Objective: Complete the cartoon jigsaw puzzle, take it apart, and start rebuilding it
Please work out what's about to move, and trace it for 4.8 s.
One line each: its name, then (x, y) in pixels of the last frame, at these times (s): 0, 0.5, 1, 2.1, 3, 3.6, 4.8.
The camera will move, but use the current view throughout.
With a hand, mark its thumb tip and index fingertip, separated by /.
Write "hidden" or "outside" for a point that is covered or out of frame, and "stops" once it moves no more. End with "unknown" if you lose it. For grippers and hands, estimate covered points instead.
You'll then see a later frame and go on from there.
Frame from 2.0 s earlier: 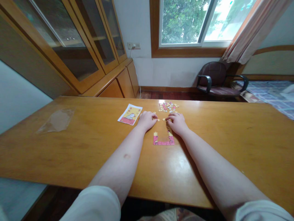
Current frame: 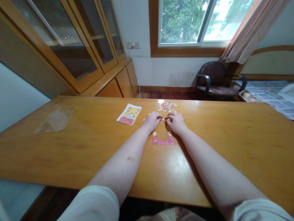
left hand: (161, 119)/(163, 119) (162, 120)/(161, 117) (158, 119)/(159, 120) (159, 120)/(160, 119) (158, 119)/(160, 120) (151, 118)/(156, 120) (144, 115)/(147, 114)
right hand: (166, 119)/(165, 120) (166, 119)/(164, 120) (164, 122)/(162, 122) (161, 125)/(161, 120) (163, 122)/(162, 120) stops

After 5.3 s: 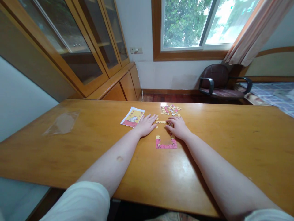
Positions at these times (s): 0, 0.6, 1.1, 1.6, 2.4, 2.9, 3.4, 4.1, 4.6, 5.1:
bunch of yellow puzzle pieces: (156, 120) (153, 125) (154, 126) (156, 128) (162, 131) stops
left hand: (156, 124)/(158, 117) (151, 127)/(151, 125) (161, 136)/(153, 126) (163, 135)/(154, 125) (159, 129)/(159, 122) (149, 127)/(151, 128) (157, 129)/(160, 124) (157, 128)/(159, 123) (157, 127)/(159, 127) (158, 125)/(158, 127)
right hand: (165, 126)/(166, 123) (166, 125)/(166, 123) (166, 125)/(166, 123) (165, 126)/(164, 123) (167, 122)/(165, 123) (168, 123)/(165, 123) (175, 122)/(171, 123) (175, 122)/(171, 124) (173, 122)/(170, 122) (171, 122)/(169, 124)

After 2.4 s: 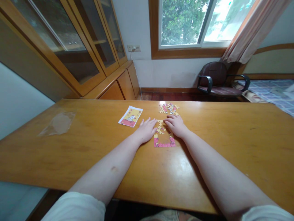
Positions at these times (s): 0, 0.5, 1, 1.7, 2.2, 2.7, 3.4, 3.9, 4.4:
left hand: (157, 128)/(158, 121) (147, 126)/(149, 127) (155, 128)/(158, 123) (155, 127)/(158, 122) (155, 125)/(158, 126) (156, 124)/(156, 126) (154, 125)/(158, 125) (155, 127)/(155, 126) (154, 126)/(154, 126)
right hand: (166, 121)/(163, 121) (166, 121)/(164, 122) (173, 120)/(169, 121) (174, 121)/(169, 122) (172, 120)/(169, 121) (169, 120)/(167, 122) (169, 121)/(167, 122) (164, 129)/(159, 129) (164, 132)/(159, 132)

